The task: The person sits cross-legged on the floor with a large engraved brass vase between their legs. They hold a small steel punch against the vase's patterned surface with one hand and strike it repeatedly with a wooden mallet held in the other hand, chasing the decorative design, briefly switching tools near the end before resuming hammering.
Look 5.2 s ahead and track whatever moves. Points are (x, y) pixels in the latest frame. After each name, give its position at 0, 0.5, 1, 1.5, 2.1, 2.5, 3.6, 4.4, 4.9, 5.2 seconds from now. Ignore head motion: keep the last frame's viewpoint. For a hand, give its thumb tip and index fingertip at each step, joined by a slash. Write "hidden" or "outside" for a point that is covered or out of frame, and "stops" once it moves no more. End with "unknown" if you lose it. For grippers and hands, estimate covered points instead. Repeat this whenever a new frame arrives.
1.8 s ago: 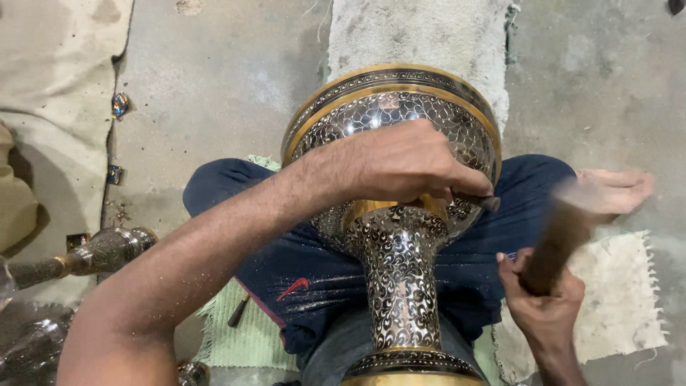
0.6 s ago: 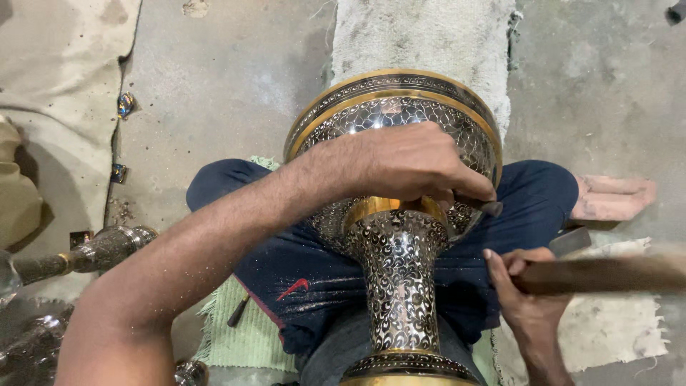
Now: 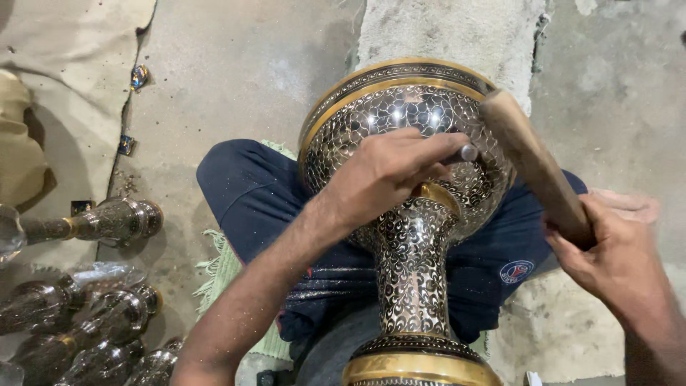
wooden stick mallet: (538, 166) (541, 144) (574, 160) (541, 175) (531, 181) (553, 177) (587, 223) (606, 204) (649, 221) (639, 214)
small steel punch: (459, 157) (455, 161) (460, 164) (448, 168) (447, 172) (457, 170) (462, 169) stops
left hand: (444, 174)/(461, 142) (442, 174)/(463, 149) (449, 183)/(472, 151) (449, 178)/(465, 159) (443, 182)/(464, 163) (442, 184)/(466, 158) (441, 185)/(470, 156) (440, 192)/(471, 163) stops
right hand: (542, 228)/(554, 214) (586, 201)/(592, 185) (602, 219)/(604, 211) (582, 223)/(586, 203) (572, 241)/(584, 218) (568, 224)/(583, 210) (549, 231)/(567, 232) (543, 230)/(562, 227) (546, 222)/(562, 227) (554, 220)/(572, 223)

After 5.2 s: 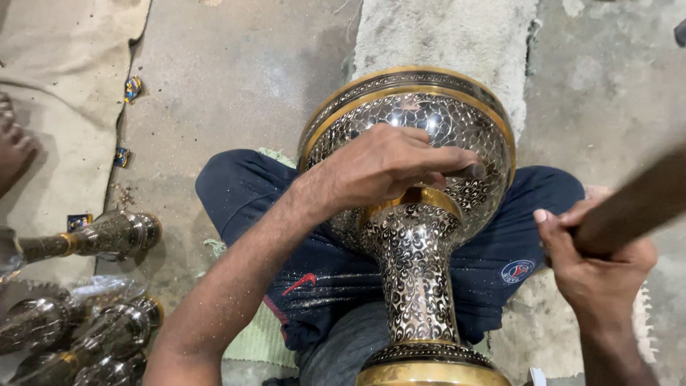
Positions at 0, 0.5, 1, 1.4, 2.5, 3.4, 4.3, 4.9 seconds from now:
wooden stick mallet: (632, 206) (635, 218) (570, 186) (626, 174) (606, 233) (537, 150) (590, 134) (547, 163)
right hand: (552, 214)/(569, 217) (558, 220)/(575, 223) (537, 230)/(553, 224) (545, 230)/(562, 232) (544, 225)/(562, 227) (572, 226)/(582, 205) (584, 205)/(585, 189) (584, 214)/(587, 202)

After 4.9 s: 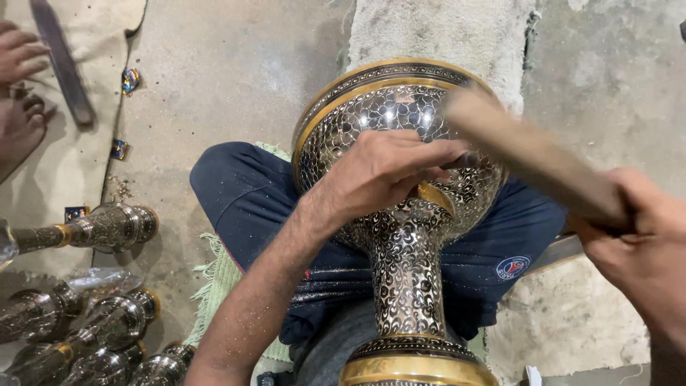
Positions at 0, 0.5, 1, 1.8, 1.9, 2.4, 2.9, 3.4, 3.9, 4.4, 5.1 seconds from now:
wooden stick mallet: (538, 161) (648, 140) (515, 186) (635, 209) (518, 187) (581, 181) (637, 215) (624, 213) (509, 187) (634, 227) (621, 213)
small steel punch: (459, 162) (462, 161) (453, 168) (466, 168) (457, 170) (468, 171) (470, 173) (470, 175) (458, 178) (467, 172) (471, 175)
left hand: (443, 176)/(466, 145) (444, 177)/(467, 150) (447, 178)/(469, 156) (447, 189)/(472, 159) (446, 187)/(472, 159) (444, 187)/(471, 162) (446, 189)/(478, 160) (448, 186)/(478, 165) (445, 184)/(476, 168) (446, 184)/(478, 159) (450, 186)/(480, 165)
right hand: (574, 213)/(577, 201) (572, 219)/(592, 208) (548, 233)/(567, 226) (532, 233)/(549, 229) (533, 238)/(552, 229) (536, 233)/(559, 220) (537, 232)/(556, 229) (538, 226)/(557, 224) (522, 240)/(539, 240) (556, 231)/(578, 233) (530, 229)/(547, 232)

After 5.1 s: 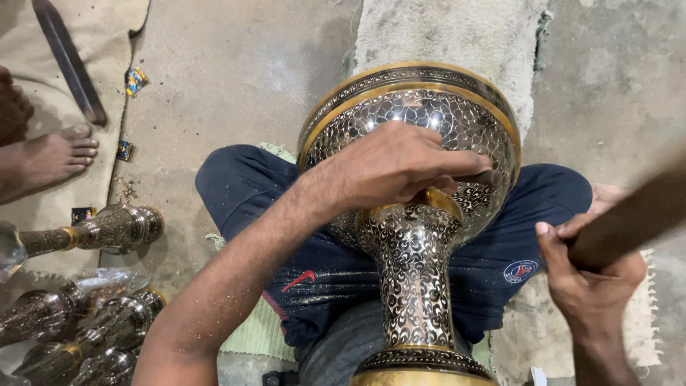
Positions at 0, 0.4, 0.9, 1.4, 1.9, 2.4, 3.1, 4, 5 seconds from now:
wooden stick mallet: (632, 217) (537, 196) (601, 182) (545, 180) (542, 196) (536, 210) (582, 237) (551, 234) (615, 165)
small steel punch: (478, 177) (476, 181) (403, 137) (476, 165) (484, 191) (477, 187) (484, 195) (482, 194) (464, 158)
left hand: (456, 187)/(487, 167) (448, 178)/(486, 162) (414, 154)/(420, 125) (459, 174)/(490, 159) (464, 188)/(503, 182) (461, 199)/(503, 183) (462, 199)/(494, 189) (459, 197)/(488, 189) (444, 176)/(476, 148)
right hand: (538, 231)/(555, 235) (548, 234)/(565, 224) (534, 233)/(545, 222) (522, 255)/(528, 231) (529, 260)/(539, 236) (532, 245)/(547, 250) (533, 233)/(553, 228) (547, 243)/(565, 239) (580, 195)/(598, 192)

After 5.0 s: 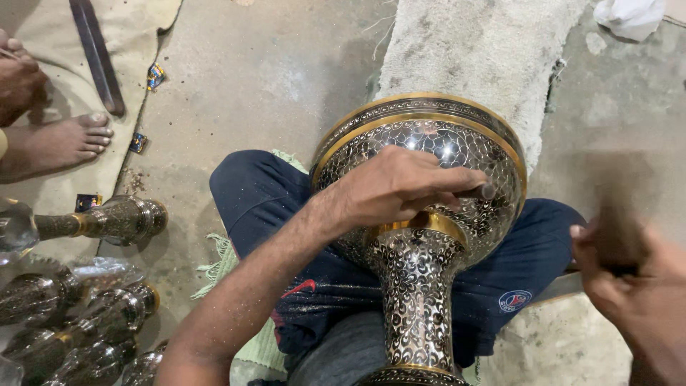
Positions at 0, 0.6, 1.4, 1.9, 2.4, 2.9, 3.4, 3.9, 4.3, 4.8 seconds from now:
wooden stick mallet: (616, 214) (553, 217) (550, 205) (619, 242) (630, 247) (628, 269) (534, 224) (536, 221) (524, 210) (573, 218)
small steel punch: (475, 192) (463, 196) (482, 196) (483, 202) (481, 201) (481, 204) (479, 206) (483, 200) stops
left hand: (453, 206)/(488, 184) (451, 207)/(480, 190) (466, 204)/(498, 190) (462, 207)/(493, 192) (463, 205)/(495, 193) (466, 210)/(502, 195) (463, 210)/(500, 196) (464, 207)/(498, 194) (460, 206)/(497, 194) (468, 211)/(502, 193)
right hand: (581, 239)/(599, 238) (593, 258)/(595, 245) (561, 259)/(577, 248) (561, 250)/(578, 243) (549, 253)/(569, 243) (547, 249)/(567, 249) (536, 254)/(556, 253) (527, 257)/(547, 247) (526, 260)/(538, 246) (548, 253)/(568, 239)

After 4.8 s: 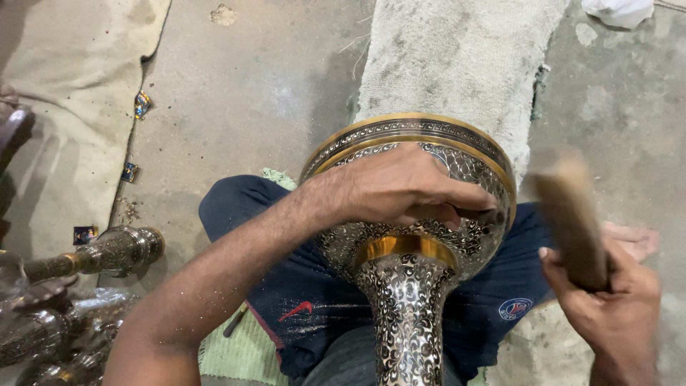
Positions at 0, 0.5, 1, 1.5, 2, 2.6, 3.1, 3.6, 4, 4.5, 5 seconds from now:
wooden stick mallet: (571, 223) (642, 255) (564, 230) (561, 227) (553, 207) (517, 178) (521, 168) (531, 169) (558, 145) (520, 166) (482, 153)
small steel punch: (479, 214) (482, 216) (480, 216) (326, 86) (407, 146) (451, 170) (442, 174) (444, 174) (387, 136) (387, 192) (395, 203)
left hand: (461, 225)/(494, 205) (464, 223)/(498, 207) (461, 223)/(500, 208) (338, 109)/(343, 84) (404, 171)/(411, 136) (432, 191)/(458, 161) (434, 187)/(453, 160) (425, 186)/(454, 162) (394, 165)/(399, 132) (402, 209)/(400, 179) (415, 210)/(400, 184)
right hand: (547, 260)/(566, 245) (546, 248)/(563, 254) (581, 259)/(595, 242) (564, 271)/(576, 260) (527, 262)/(538, 241) (556, 233)/(549, 171) (558, 220)/(561, 165) (570, 219)/(581, 164) (571, 217)/(592, 163) (555, 217)/(574, 197) (571, 170)/(570, 154)

